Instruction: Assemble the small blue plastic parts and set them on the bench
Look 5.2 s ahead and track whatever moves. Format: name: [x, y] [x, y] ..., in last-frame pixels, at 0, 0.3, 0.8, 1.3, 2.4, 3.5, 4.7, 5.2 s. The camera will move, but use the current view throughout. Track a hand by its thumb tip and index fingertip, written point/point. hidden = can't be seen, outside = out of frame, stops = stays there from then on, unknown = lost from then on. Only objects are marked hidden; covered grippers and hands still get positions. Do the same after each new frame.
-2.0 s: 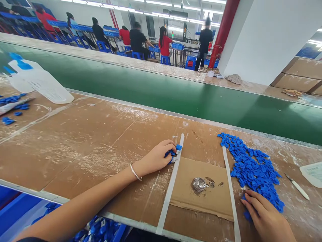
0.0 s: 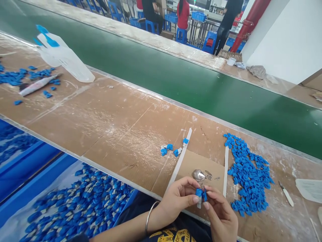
blue and white plastic part: [199, 195] [209, 204] [157, 144] [149, 132] stops
blue and white plastic part: [164, 151] [164, 151] [164, 151] hidden [195, 187] [150, 155] [149, 145] [149, 145]
blue and white plastic part: [170, 147] [170, 147] [170, 147] [170, 147] [170, 147] [170, 147] [197, 187] [202, 190]
left hand: [202, 200]/[199, 190] [200, 205]/[195, 196] [150, 147]/[152, 144] [168, 152]/[172, 145] [197, 188]/[195, 184] [153, 155]/[154, 153] [202, 195]/[199, 186] [203, 194]/[199, 189]
right hand: [205, 204]/[207, 195] [201, 221]/[199, 203] [238, 191]/[230, 182] [240, 193]/[229, 186] [203, 197]/[208, 183] [229, 176]/[225, 171] [212, 195]/[212, 181] [203, 204]/[203, 193]

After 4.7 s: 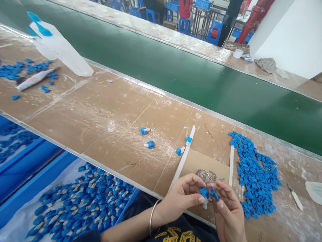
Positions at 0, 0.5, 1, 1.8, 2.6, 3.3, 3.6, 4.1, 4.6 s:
blue and white plastic part: [204, 195] [209, 197] [199, 184] hidden [153, 149] stops
blue and white plastic part: [180, 151] [180, 151] [180, 151] [180, 151] [177, 162] [187, 177] [199, 184] [203, 189] [197, 181]
small blue plastic cover: hidden hidden hidden hidden hidden [206, 180] [214, 185] [208, 191] hidden
left hand: [208, 201]/[204, 189] [210, 199]/[204, 193] [200, 184]/[197, 181] [162, 154]/[166, 149] [176, 164]/[180, 160] [186, 179]/[193, 174] [202, 191]/[203, 170] [205, 196]/[205, 175] [193, 184]/[202, 177]
right hand: [219, 201]/[219, 185] [208, 209]/[209, 198] [236, 190]/[235, 183] [241, 186]/[239, 184] [245, 197]/[236, 182] [210, 188]/[213, 171] [217, 193]/[220, 176] [210, 198]/[210, 187] [223, 190]/[220, 179]

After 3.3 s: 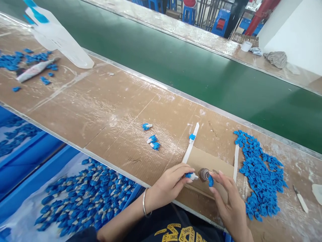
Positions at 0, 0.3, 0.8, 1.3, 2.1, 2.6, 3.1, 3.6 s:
blue and white plastic part: [191, 176] [204, 185] [207, 189] [201, 181] [171, 142] stops
blue and white plastic part: [192, 137] [192, 137] [192, 137] [192, 137] [193, 140] [196, 144] [198, 175] [207, 186]
small blue plastic cover: [210, 180] [219, 186] [213, 192] hidden hidden hidden hidden hidden
small blue plastic cover: hidden hidden hidden hidden [240, 175] [238, 172] [208, 177] [215, 188]
left hand: [189, 178]/[196, 173] [207, 192]/[208, 170] [210, 197]/[209, 175] [197, 183]/[206, 176] [192, 141]/[194, 138] [195, 148]/[197, 143] [199, 180]/[199, 173] [209, 194]/[208, 179]
right hand: [214, 188]/[218, 172] [222, 194]/[226, 177] [214, 199]/[215, 188] [228, 190]/[225, 179] [244, 181]/[242, 176] [239, 182]/[237, 176] [210, 184]/[208, 172] [217, 193]/[219, 179]

